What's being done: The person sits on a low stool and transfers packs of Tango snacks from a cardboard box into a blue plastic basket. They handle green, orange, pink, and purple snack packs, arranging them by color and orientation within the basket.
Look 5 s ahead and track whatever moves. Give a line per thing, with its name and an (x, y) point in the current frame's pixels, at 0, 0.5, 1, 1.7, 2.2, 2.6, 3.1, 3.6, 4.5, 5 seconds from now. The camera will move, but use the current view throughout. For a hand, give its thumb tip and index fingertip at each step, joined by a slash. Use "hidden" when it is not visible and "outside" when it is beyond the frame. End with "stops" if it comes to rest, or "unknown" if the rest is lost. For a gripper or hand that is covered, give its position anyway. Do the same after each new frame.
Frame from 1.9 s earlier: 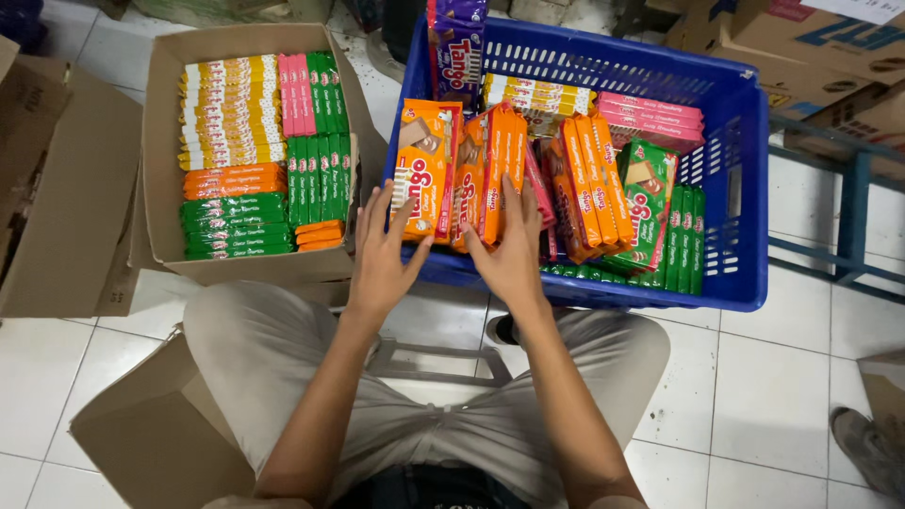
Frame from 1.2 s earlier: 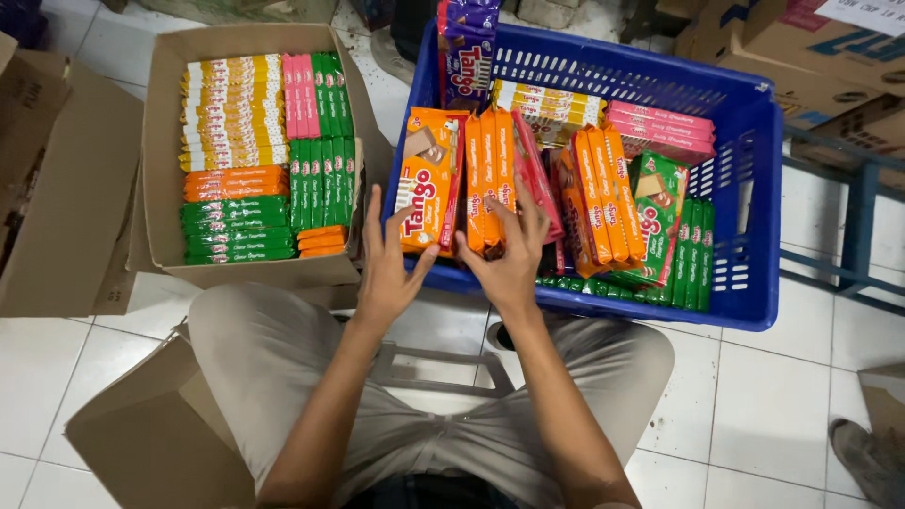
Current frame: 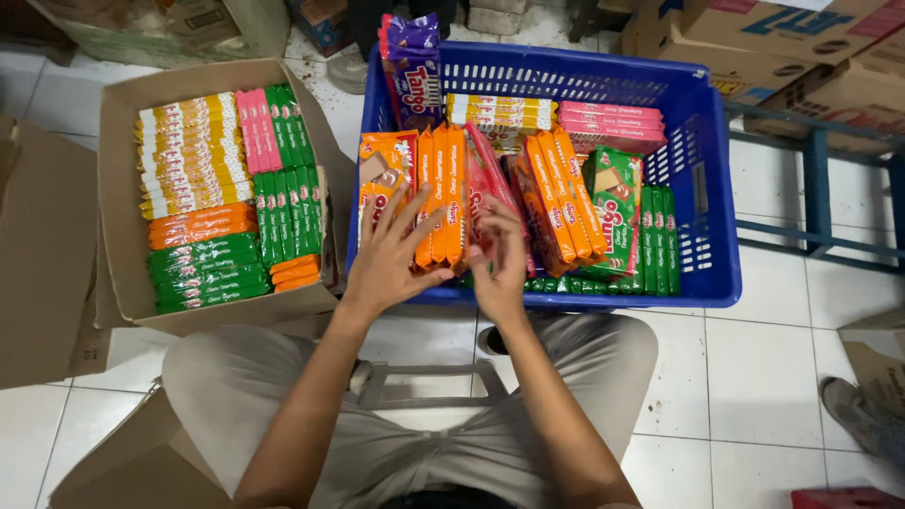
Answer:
green Tango wafer bundle: (614, 211) (614, 211) (609, 207) (737, 205) (624, 331) (563, 377) (757, 229) (689, 215) stops
left hand: (458, 280)/(448, 209) (454, 265)/(448, 211) (455, 264)/(444, 212) (482, 300)/(433, 232) (571, 341)/(534, 253) (565, 372)/(572, 291) (535, 311)/(536, 269) (534, 322)/(525, 286) stops
right hand: (471, 244)/(478, 220) (639, 239)/(675, 228) (594, 239)/(628, 230) (703, 224)/(723, 223) (639, 358)/(646, 305) (591, 447)/(586, 323) (753, 246)/(838, 187) (661, 232)/(714, 197) (510, 233)/(535, 203) (488, 227)/(520, 192)

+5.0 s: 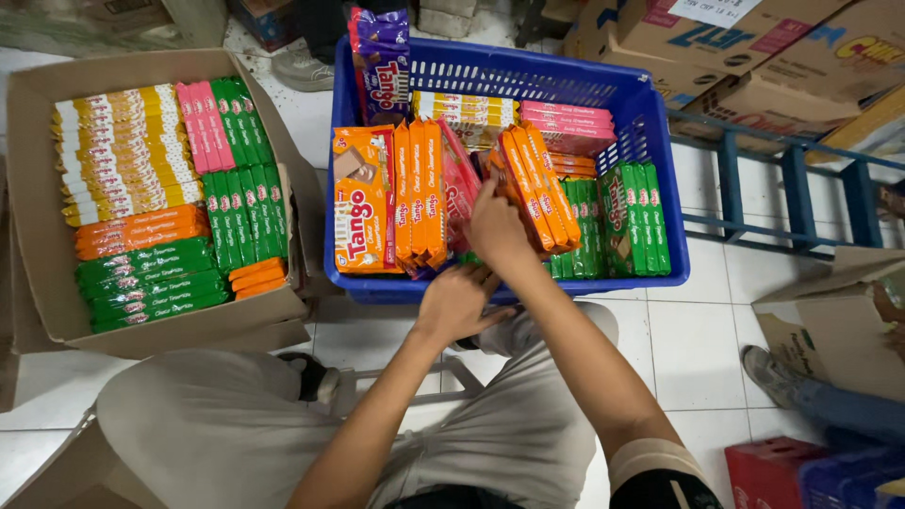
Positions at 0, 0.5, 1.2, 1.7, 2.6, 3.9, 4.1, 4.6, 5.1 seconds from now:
pink Tango wafer bundle: (458, 181) (483, 187) (605, 242) (595, 215) (566, 126) (566, 158) stops
orange Tango wafer bundle: (536, 188) (536, 188) (536, 188) (536, 188) (536, 188) (536, 188) (536, 188) (537, 187) (573, 190)
purple Tango wafer bundle: (516, 247) (516, 247) (516, 247) (516, 247) (516, 247) (516, 247) (516, 247) (516, 247) (516, 200)
left hand: (510, 312)/(497, 278) (508, 310)/(497, 280) (493, 271)/(483, 188) (574, 239)/(567, 201) (581, 231)/(575, 194) (568, 221)/(570, 191) (554, 209)/(553, 173) (522, 199)/(512, 155) (526, 211)/(508, 176)
right hand: (463, 222)/(492, 187) (475, 206)/(511, 170) (690, 233)/(696, 186) (793, 117)/(688, 65) (570, 148)/(567, 94) (572, 148)/(573, 141) (561, 156)/(569, 127) (528, 242)/(552, 172) (586, 224)/(608, 169)

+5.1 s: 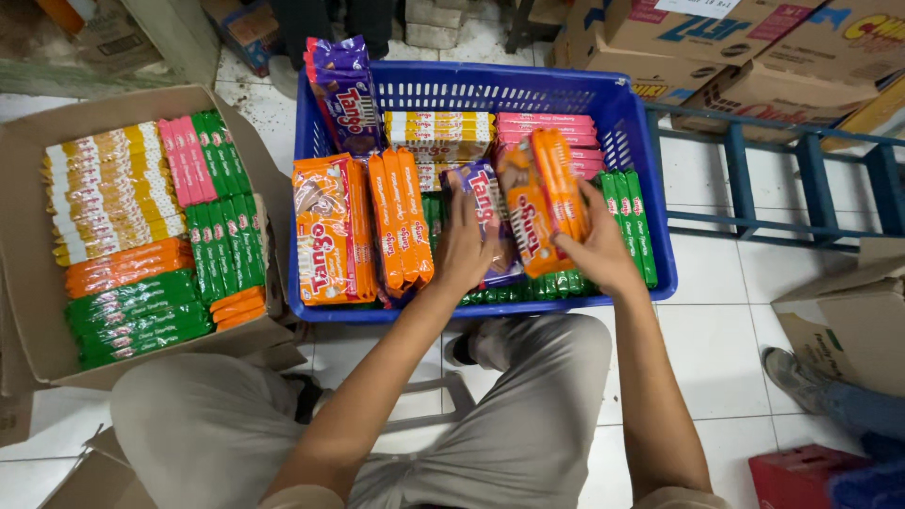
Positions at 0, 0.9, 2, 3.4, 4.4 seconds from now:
orange Tango wafer bundle: (400, 221) (400, 221) (400, 221) (400, 221) (434, 220)
orange Tango wafer bundle: (543, 201) (550, 220) stops
purple Tango wafer bundle: (484, 215) (492, 199) (369, 58) (316, 121) (323, 129)
left hand: (497, 225)/(477, 190) (486, 260)/(466, 190) (350, 249)/(329, 204) (367, 308)/(337, 228) (334, 273)/(298, 218)
right hand: (555, 236)/(577, 178) (469, 221)/(503, 198) (392, 87)/(397, 10) (342, 142)/(345, 85) (437, 247)/(469, 193)

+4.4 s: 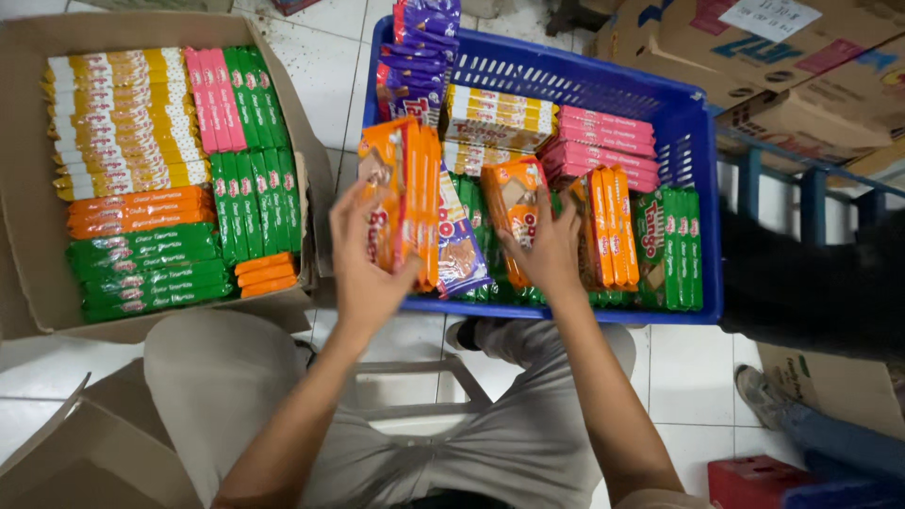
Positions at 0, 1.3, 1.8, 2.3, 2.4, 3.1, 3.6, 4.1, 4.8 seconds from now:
orange Tango wafer bundle: (402, 201) (434, 206) (435, 218) (438, 220) (437, 218) (443, 217) (454, 250) (459, 256) (452, 250)
left hand: (409, 258)/(385, 195) (468, 270)/(452, 215) (447, 256)/(395, 204) (428, 244)/(396, 206) (426, 241)/(399, 202) (427, 260)/(419, 202) (423, 285)/(444, 234) (416, 284)/(442, 235) (418, 278)/(422, 214)
right hand: (499, 239)/(542, 187) (497, 245)/(538, 191) (505, 244)/(546, 205) (494, 249)/(533, 195) (499, 252)/(533, 194) (518, 239)/(559, 199) (525, 263)/(547, 197) (535, 262)/(546, 190) (599, 247)/(632, 209)

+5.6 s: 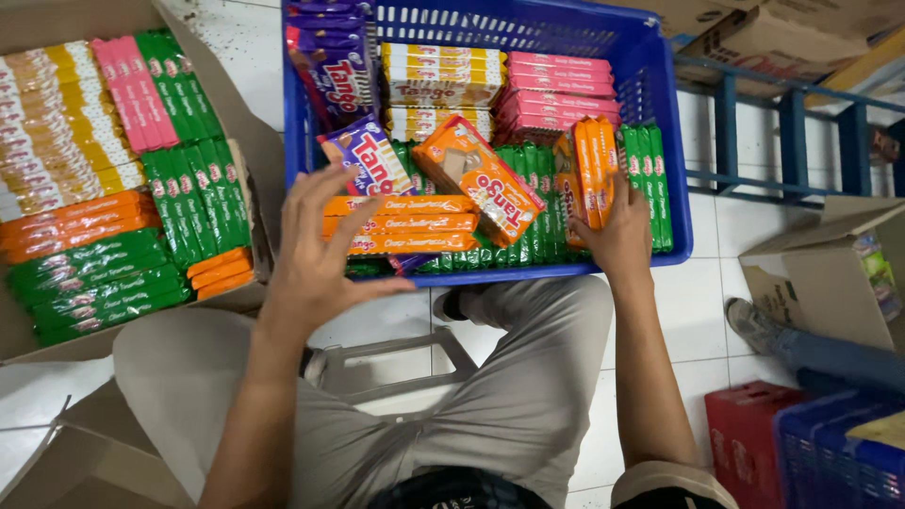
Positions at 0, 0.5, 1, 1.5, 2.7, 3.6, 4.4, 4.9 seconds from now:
orange Tango wafer bundle: (478, 180) (478, 180) (478, 180) (478, 180) (487, 179) (520, 179) (614, 197) (568, 175)
orange Tango wafer bundle: (588, 181) (604, 173) (664, 214) (597, 179) (597, 180) (610, 191) stops
left hand: (419, 288)/(383, 198) (561, 283)/(568, 237) (613, 244)/(645, 161) (602, 189)/(575, 178) (552, 236)/(535, 218) (551, 228)/(535, 218) (579, 234)/(554, 176) (540, 189)/(517, 185)
right hand: (572, 225)/(616, 175) (617, 195)/(643, 170) (681, 237)/(736, 120) (600, 215)/(651, 141) (582, 195)/(611, 160) (548, 191)/(556, 186) (626, 183)/(666, 107) (550, 194)/(605, 144)

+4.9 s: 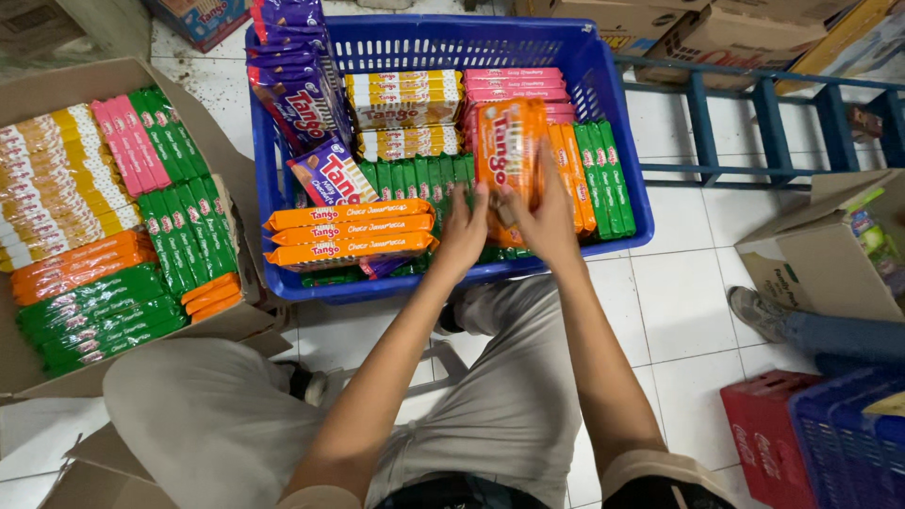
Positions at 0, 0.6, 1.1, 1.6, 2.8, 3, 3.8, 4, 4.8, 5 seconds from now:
orange Tango wafer bundle: (351, 233) (351, 233) (351, 233) (405, 227) (459, 186) (452, 190) stops
orange Tango wafer bundle: (511, 167) (521, 176) (516, 186) stops
purple Tango wafer pack: (342, 192) (342, 192) (342, 192) (342, 192) (352, 207) (352, 210) (350, 211) (348, 209) (368, 181) (365, 188)
left hand: (486, 182)/(474, 184) (511, 202)/(508, 220) (440, 260)/(405, 215) (376, 260)/(387, 198) (372, 241)/(355, 206) (370, 243)/(355, 206) (365, 243)/(356, 211) (353, 229)/(300, 183) (301, 204)/(280, 163) (256, 200)/(240, 175)
right hand: (497, 186)/(542, 135) (511, 195)/(539, 157) (498, 190)/(537, 156) (439, 263)/(451, 195) (472, 198)/(488, 154) (461, 189)/(465, 127) (453, 184)/(460, 133) (376, 207)/(394, 178) (364, 195)/(382, 169) (355, 190)/(375, 179)

